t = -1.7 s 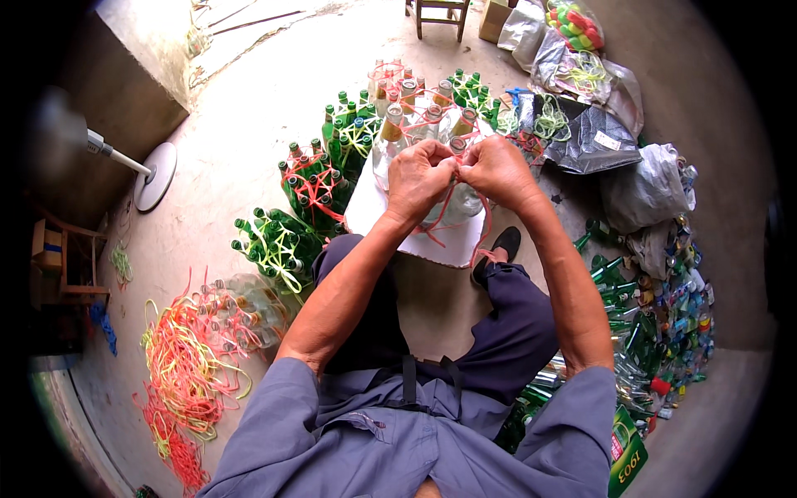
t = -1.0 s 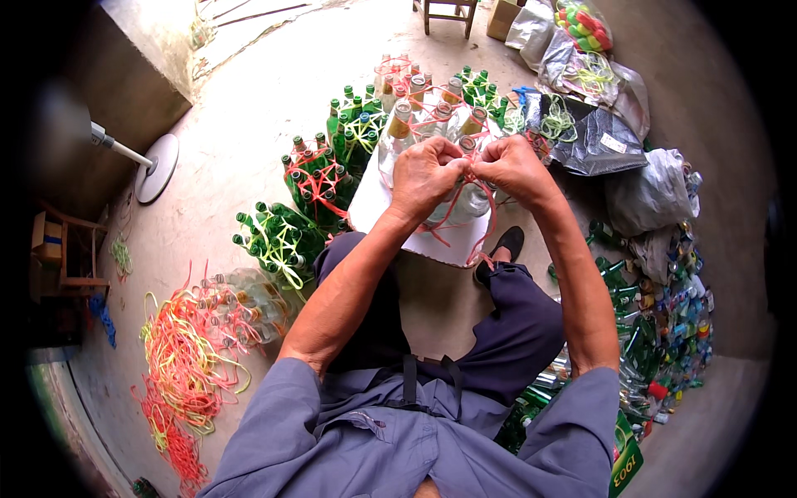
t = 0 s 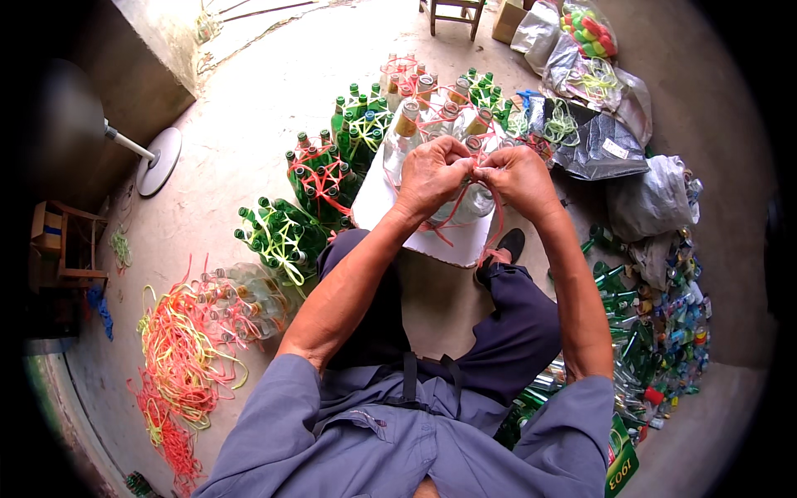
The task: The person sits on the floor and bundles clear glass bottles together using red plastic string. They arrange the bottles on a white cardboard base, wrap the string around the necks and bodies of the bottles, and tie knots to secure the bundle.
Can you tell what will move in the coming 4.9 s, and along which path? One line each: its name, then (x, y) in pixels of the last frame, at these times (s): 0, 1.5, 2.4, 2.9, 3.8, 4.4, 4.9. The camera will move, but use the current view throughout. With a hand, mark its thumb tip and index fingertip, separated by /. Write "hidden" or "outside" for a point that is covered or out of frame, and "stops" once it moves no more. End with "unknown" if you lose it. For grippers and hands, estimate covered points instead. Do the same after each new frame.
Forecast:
red plastic string: (476, 174) (479, 174) (478, 176) (475, 187) (469, 196) (463, 200) (460, 199)
right hand: (475, 174)/(480, 172) (475, 163)/(483, 174) (480, 170)/(479, 172) (483, 210)/(487, 211) (455, 219)/(466, 238) (451, 224)/(457, 241) (448, 223)/(454, 242)

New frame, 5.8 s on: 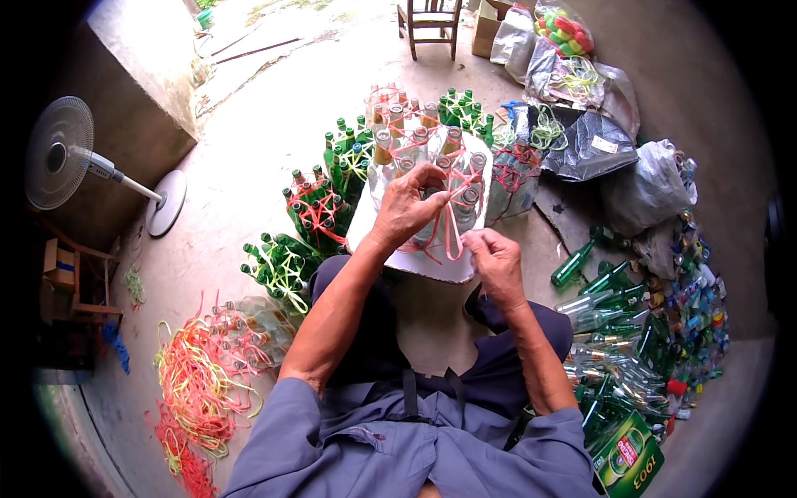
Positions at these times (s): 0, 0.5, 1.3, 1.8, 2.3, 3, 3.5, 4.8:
left hand: (446, 195)/(445, 178) (443, 200)/(441, 184) (441, 189)/(437, 176) (437, 190)/(435, 177) (437, 188)/(437, 175) (430, 193)/(433, 173) (432, 193)/(431, 171) (439, 194)/(431, 162)
right hand: (469, 236)/(465, 247) (481, 188)/(485, 193) (457, 176)/(458, 181) (448, 183)/(455, 182) (445, 188)/(451, 185) (445, 192)/(440, 176) (448, 187)/(443, 174) (455, 188)/(449, 174)

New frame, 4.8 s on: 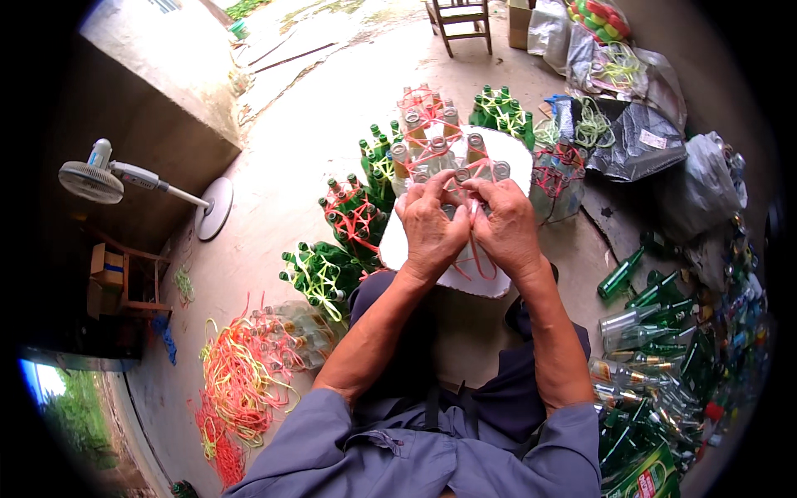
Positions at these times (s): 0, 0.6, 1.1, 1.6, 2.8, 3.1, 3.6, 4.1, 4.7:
left hand: (463, 207)/(452, 173) (451, 197)/(442, 178) (419, 178)/(410, 165) (350, 170)/(338, 159) (410, 191)/(402, 175) (400, 156)/(380, 148) (412, 160)/(382, 153) (413, 156)/(403, 155) (411, 148)/(413, 152)
right hand: (477, 201)/(470, 186) (472, 212)/(466, 187) (501, 193)/(500, 189) (499, 199)/(500, 201) (489, 193)/(499, 191) (479, 190)/(491, 191) (485, 196)/(508, 187) (493, 179)/(503, 172) (476, 167)/(477, 169)

